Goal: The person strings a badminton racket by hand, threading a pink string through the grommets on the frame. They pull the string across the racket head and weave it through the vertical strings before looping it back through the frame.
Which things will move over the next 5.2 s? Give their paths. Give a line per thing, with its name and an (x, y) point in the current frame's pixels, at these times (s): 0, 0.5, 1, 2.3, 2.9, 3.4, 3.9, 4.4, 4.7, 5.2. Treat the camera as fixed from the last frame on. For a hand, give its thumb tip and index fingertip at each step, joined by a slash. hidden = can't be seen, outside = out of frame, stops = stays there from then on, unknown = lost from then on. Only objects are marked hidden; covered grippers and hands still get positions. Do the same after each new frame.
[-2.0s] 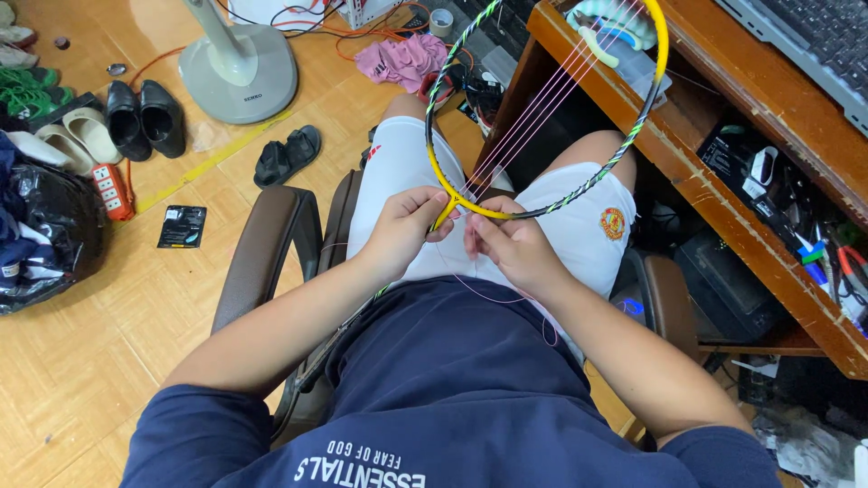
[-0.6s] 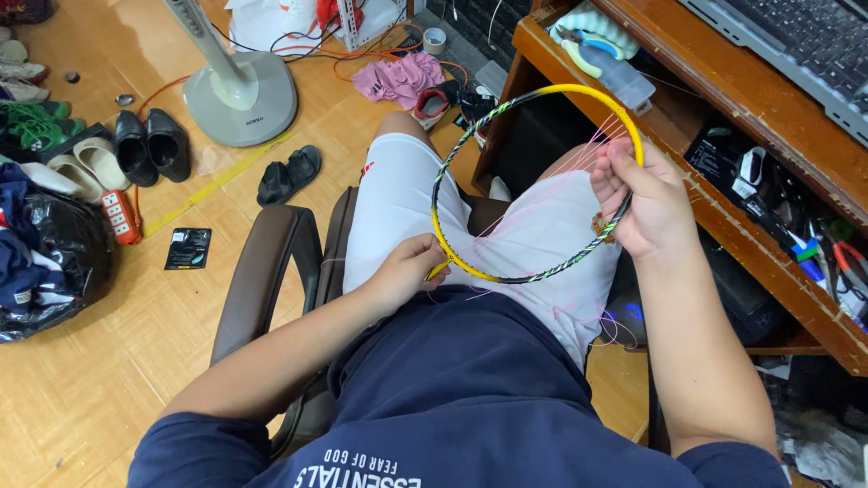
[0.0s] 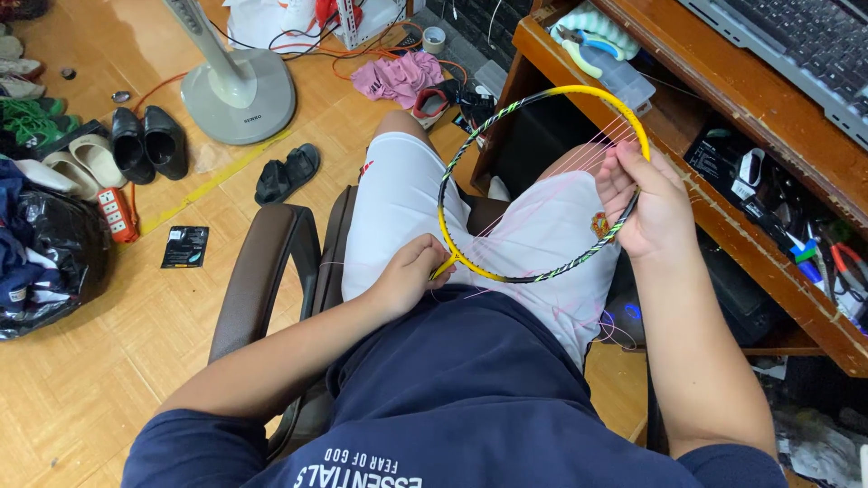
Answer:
yellow and black badminton racket: (456, 255) (437, 269) (408, 298) (410, 296) (412, 294) (411, 294) (414, 292) (406, 282) (400, 284) (390, 284)
pink racket string: (526, 203) (508, 210) (481, 249) (481, 248) (483, 246) (481, 246) (484, 243) (484, 234) (484, 236) (474, 240)
left hand: (437, 250)/(445, 259) (427, 267)/(439, 281) (391, 309)/(374, 318) (398, 310)/(392, 326) (401, 308)/(396, 325) (402, 308)/(384, 321) (402, 310)/(389, 321) (410, 213)/(422, 195) (377, 177)/(396, 186) (375, 183)/(382, 206)
right hand: (629, 147)/(626, 144) (603, 158)/(604, 161) (576, 196)/(575, 194) (579, 199)/(576, 197) (578, 196)/(577, 195) (577, 195)/(575, 195) (581, 186)/(589, 176) (565, 192)/(575, 181) (558, 201)/(574, 184) (538, 219)/(547, 201)

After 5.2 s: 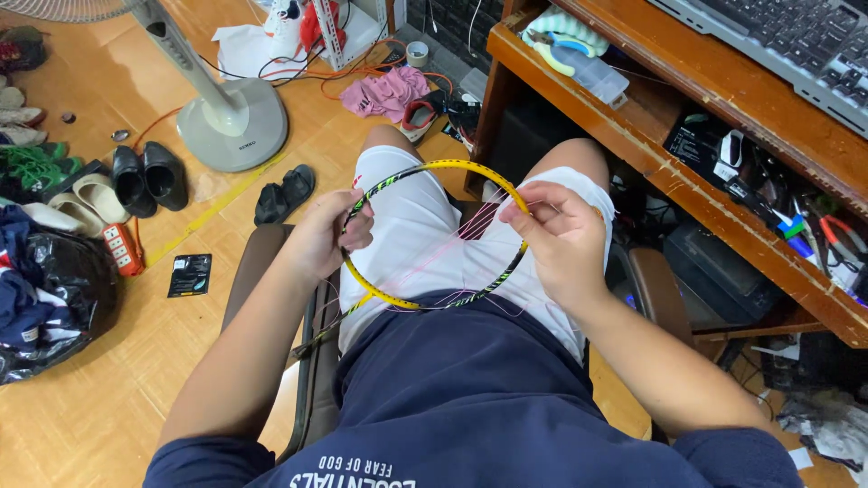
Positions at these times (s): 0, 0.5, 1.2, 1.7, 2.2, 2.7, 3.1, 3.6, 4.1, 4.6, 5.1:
yellow and black badminton racket: (374, 291) (367, 275) (364, 271) (364, 270) (369, 269) (366, 267) (363, 271) (367, 281) (366, 281) (368, 282) (380, 285)
pink racket string: (453, 241) (444, 237) (436, 227) (438, 228) (441, 225) (436, 221) (432, 221) (435, 228) (435, 228) (437, 231) (449, 231)
left hand: (354, 194)/(362, 215) (360, 200)/(352, 221) (358, 190)/(348, 219) (361, 196)/(352, 222) (369, 195)/(364, 211) (361, 187)/(368, 166) (357, 186)/(364, 170) (364, 188)/(375, 183) (364, 188)/(375, 184) (366, 190)/(377, 184) (377, 195)/(385, 188)
right hand: (513, 215)/(521, 197) (537, 197)/(537, 193) (530, 203)/(530, 178) (524, 200)/(524, 193) (536, 187)/(535, 183) (526, 193)/(522, 190) (528, 196)/(522, 193) (538, 197)/(535, 191) (527, 202)/(523, 194) (520, 206)/(518, 199) (537, 189)/(517, 187)

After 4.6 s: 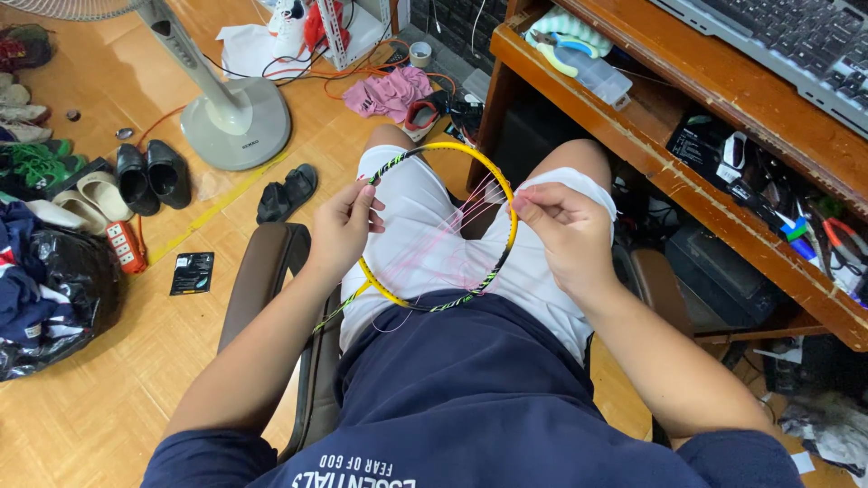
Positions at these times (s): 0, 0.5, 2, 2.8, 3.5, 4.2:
yellow and black badminton racket: (372, 281) (383, 284) (385, 280) (441, 238) (446, 224) (446, 225)
pink racket string: (441, 230) (453, 231) (457, 223) (509, 168) (512, 158) (510, 157)
left hand: (371, 190)/(381, 184) (381, 194)/(389, 188) (374, 189)/(384, 184) (438, 257)/(446, 247) (441, 240)/(450, 241) (442, 239)/(451, 241)
right hand: (523, 207)/(521, 200) (540, 190)/(521, 188) (473, 249)/(474, 244) (529, 202)/(535, 197) (503, 215)/(505, 210) (497, 222)/(498, 217)

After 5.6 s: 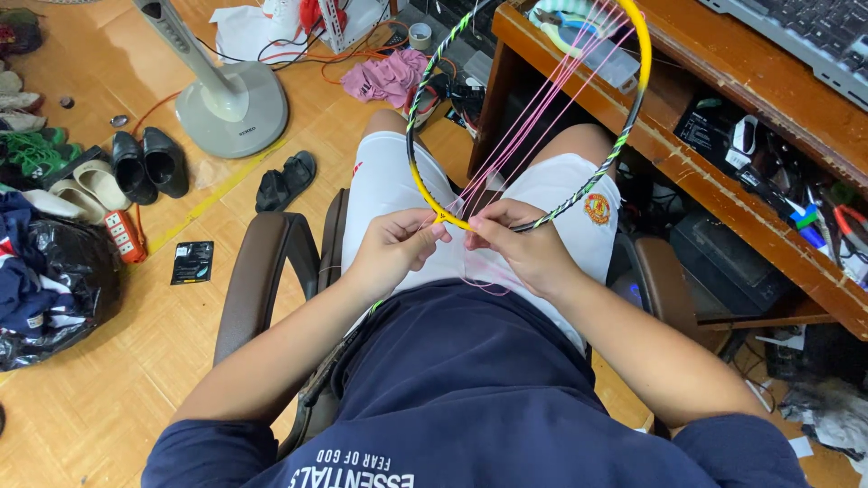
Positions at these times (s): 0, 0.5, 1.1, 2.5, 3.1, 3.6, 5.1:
yellow and black badminton racket: (442, 214) (420, 196) (413, 187) (410, 201) (427, 216) (429, 219) (418, 201)
pink racket string: (506, 146) (470, 128) (454, 121) (454, 138) (483, 145) (488, 146) (465, 133)
left hand: (437, 230)/(448, 227) (420, 208)/(429, 216) (414, 199)/(422, 206) (422, 204)/(425, 220) (445, 232)/(451, 236) (443, 236)/(445, 239) (426, 204)/(417, 227)
right hand: (481, 226)/(476, 224) (473, 247)/(467, 241) (497, 249)/(498, 246) (471, 357)/(472, 356) (455, 246)/(446, 237) (462, 241)/(455, 252) (473, 231)/(469, 234)

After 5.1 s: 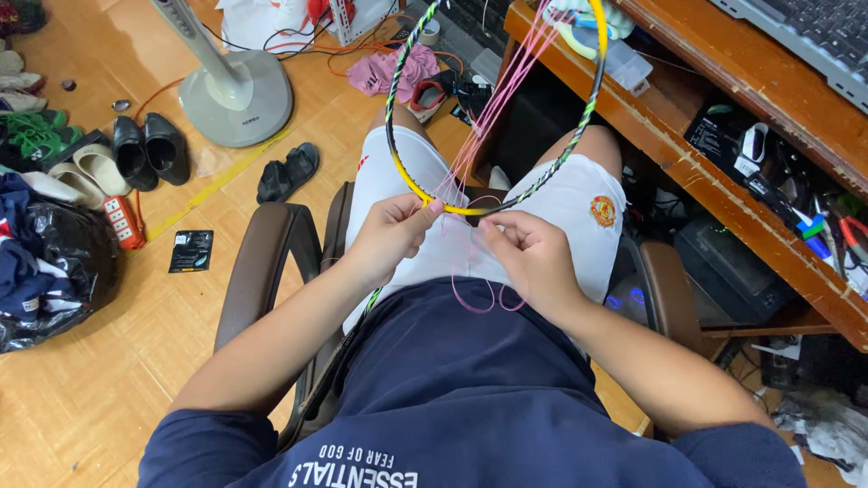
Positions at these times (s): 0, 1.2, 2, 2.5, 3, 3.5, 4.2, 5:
yellow and black badminton racket: (429, 199) (416, 186) (441, 214) (443, 218) (423, 200) (430, 207) (432, 209) (440, 220)
pink racket string: (480, 133) (457, 124) (503, 143) (511, 147) (475, 131) (485, 133) (491, 138) (503, 148)
left hand: (437, 203)/(427, 225) (424, 187)/(411, 213) (454, 236)/(455, 236) (452, 235)/(454, 238) (433, 203)/(420, 221) (443, 215)/(430, 231) (443, 229)/(445, 228) (445, 236)/(447, 234)
right hand: (484, 231)/(479, 234) (471, 357)/(472, 358) (477, 239)/(472, 239) (473, 245)/(465, 248) (476, 355)/(481, 355) (486, 257)/(489, 272) (468, 263)/(465, 269) (468, 254)/(461, 237)

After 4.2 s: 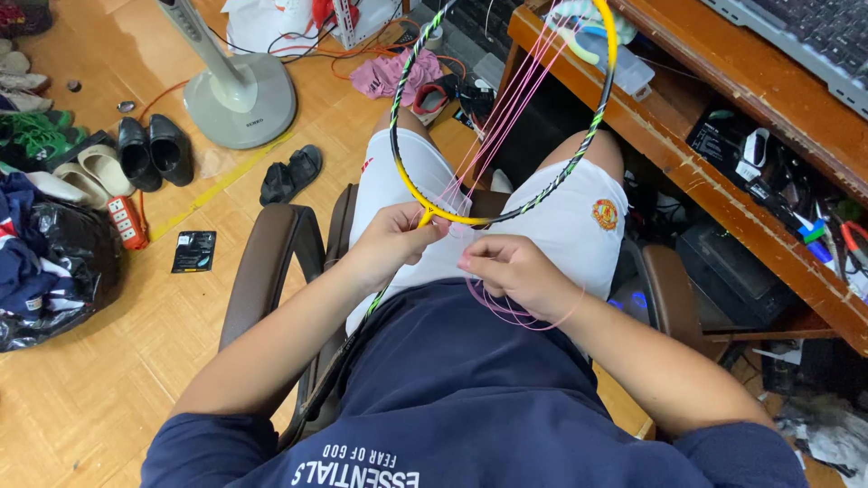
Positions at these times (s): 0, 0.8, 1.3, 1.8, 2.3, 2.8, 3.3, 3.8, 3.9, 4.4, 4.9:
yellow and black badminton racket: (431, 209) (440, 220) (440, 222) (438, 224) (436, 222) (433, 219) (433, 222) (433, 219) (434, 218) (405, 188) (430, 206)
pink racket string: (491, 138) (503, 148) (503, 150) (502, 150) (498, 149) (495, 147) (497, 151) (492, 145) (494, 144) (441, 123) (480, 138)
left hand: (443, 229)/(445, 228) (445, 236)/(447, 234) (442, 238)/(443, 240) (441, 240)/(445, 241) (439, 237)/(442, 237) (425, 232)/(430, 237) (440, 241)/(444, 236) (449, 240)/(442, 239) (447, 240)/(444, 236) (416, 194)/(403, 211) (437, 213)/(431, 226)
right hand: (468, 263)/(465, 269) (467, 254)/(461, 237) (473, 245)/(468, 252) (480, 234)/(474, 247) (493, 249)/(480, 236) (477, 243)/(481, 244) (461, 254)/(470, 256) (479, 249)/(469, 251) (468, 253)/(462, 254) (443, 329)/(445, 329) (477, 233)/(466, 233)

